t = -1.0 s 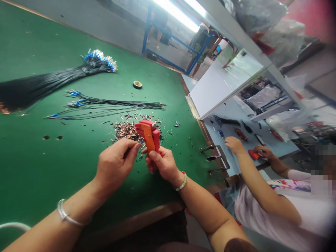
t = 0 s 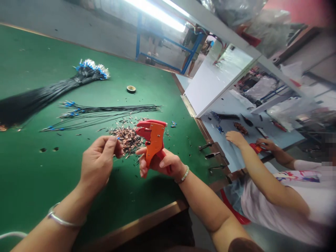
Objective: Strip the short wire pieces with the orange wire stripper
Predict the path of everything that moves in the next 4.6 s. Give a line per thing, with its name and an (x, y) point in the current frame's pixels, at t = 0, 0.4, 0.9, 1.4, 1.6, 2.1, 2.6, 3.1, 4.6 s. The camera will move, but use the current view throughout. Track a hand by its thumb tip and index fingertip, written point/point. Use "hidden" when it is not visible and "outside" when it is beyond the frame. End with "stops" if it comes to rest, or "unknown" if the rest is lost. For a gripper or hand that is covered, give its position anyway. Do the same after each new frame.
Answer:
orange wire stripper: (154, 141) (140, 147) (160, 136) (140, 145) (134, 154) (156, 147) (151, 147) (145, 149) (137, 153)
short wire piece with blue connector: (119, 139) (120, 140) (151, 131) (171, 125) stops
left hand: (118, 137)/(120, 145) (125, 142)/(120, 142) (173, 128)/(165, 125) (148, 131)/(146, 127) (152, 137)/(152, 130) (148, 144)/(152, 137) (99, 121)/(97, 125) (103, 106)/(103, 109) (124, 110)/(121, 103)
right hand: (161, 167)/(138, 153) (139, 175)/(135, 159) (154, 154)/(157, 139) (136, 168)/(141, 141) (135, 176)/(137, 149) (149, 165)/(147, 153) (146, 165)/(143, 149) (145, 165)/(143, 151) (137, 168)/(137, 150)

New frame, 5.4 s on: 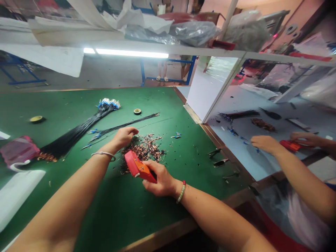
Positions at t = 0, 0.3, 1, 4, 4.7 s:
orange wire stripper: (141, 168) (141, 166) (143, 163) (176, 141) (177, 138)
long black wire with blue connector: (138, 129) (127, 123) (93, 130) hidden (129, 148)
left hand: (134, 132)/(138, 133) (119, 133)/(124, 130) (113, 151)/(118, 149) unknown
right hand: (142, 184)/(140, 165) (143, 183)/(140, 166) (144, 181)/(141, 166) (166, 151)/(164, 145) (169, 150)/(167, 142)

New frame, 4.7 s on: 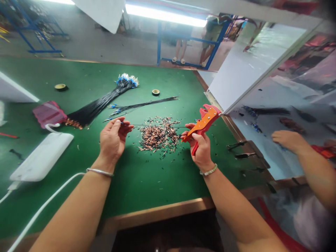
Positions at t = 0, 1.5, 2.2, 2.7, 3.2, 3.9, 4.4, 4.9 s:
orange wire stripper: (204, 123) (203, 125) (189, 128) (195, 126) (178, 135) (179, 136) (176, 141) (175, 143)
long black wire with blue connector: (152, 126) (135, 127) (131, 137) (123, 149) (113, 147) (113, 147) (110, 147) (110, 148)
left hand: (120, 120)/(123, 119) (93, 122)/(90, 118) (157, 136)/(156, 128) (164, 141)/(165, 139) (157, 140)/(160, 136) (156, 139)/(162, 133) (156, 139)/(160, 138) (156, 140)/(159, 140)
right hand: (192, 134)/(190, 126) (192, 135)/(189, 127) (181, 143)/(176, 134) (186, 142)/(182, 131) (175, 152)/(167, 141) (180, 148)/(167, 146) (180, 153)/(166, 154) (179, 153)/(167, 156)

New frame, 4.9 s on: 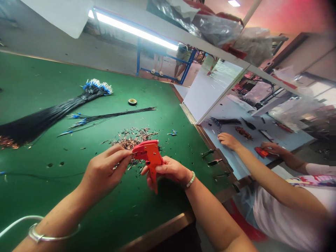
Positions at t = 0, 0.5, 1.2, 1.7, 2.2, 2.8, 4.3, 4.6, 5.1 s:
orange wire stripper: (152, 157) (151, 157) (152, 152) (156, 151) (154, 156) stops
long black wire with blue connector: (60, 177) (61, 178) (66, 173) (67, 174) (65, 167) (63, 165) (69, 159) (71, 158) (68, 160)
left hand: (130, 157)/(133, 157) (129, 156)/(131, 158) (129, 156)/(132, 148) (127, 154)/(129, 153) (127, 157)/(132, 153) stops
right hand: (156, 170)/(143, 173) (153, 168)/(143, 175) (154, 162)/(147, 171) (158, 162)/(143, 165) (155, 172)/(139, 168) (156, 162)/(140, 169) (157, 168)/(143, 174) (157, 162)/(142, 173) (159, 162)/(143, 172)

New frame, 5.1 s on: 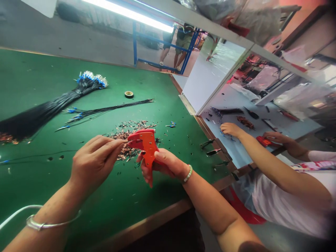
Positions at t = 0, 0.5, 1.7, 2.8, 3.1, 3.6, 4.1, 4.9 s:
orange wire stripper: (148, 146) (171, 131) (140, 188) stops
long black wire with blue connector: (60, 152) (54, 158) (86, 155) (93, 159) (90, 160) (93, 160) (91, 159) (85, 161)
left hand: (122, 148)/(127, 144) (120, 145)/(120, 149) (138, 160)/(140, 157) (143, 159)/(147, 157) (141, 159)/(144, 156) (144, 161)/(147, 159) (142, 159)/(146, 158) (140, 157)/(142, 156)
right hand: (154, 152)/(139, 162) (171, 133)/(157, 137) (144, 155)/(143, 159) (150, 149)/(154, 158) (156, 141)/(153, 151) (147, 153)/(151, 165) (151, 147)/(156, 158) (146, 152)/(147, 150)

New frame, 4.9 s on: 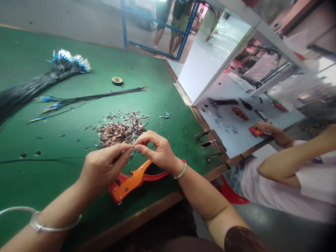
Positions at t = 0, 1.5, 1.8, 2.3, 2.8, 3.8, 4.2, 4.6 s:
long black wire with blue connector: (60, 159) hidden (65, 166) (54, 169) (55, 167) (68, 160) (77, 150) (87, 137)
right hand: (137, 145)/(137, 144) (136, 192)/(140, 164) (137, 190)/(141, 166) (136, 193)/(141, 167) (169, 124)/(172, 114) (165, 120)/(164, 121) (162, 121)/(161, 121) (162, 119)/(161, 120)

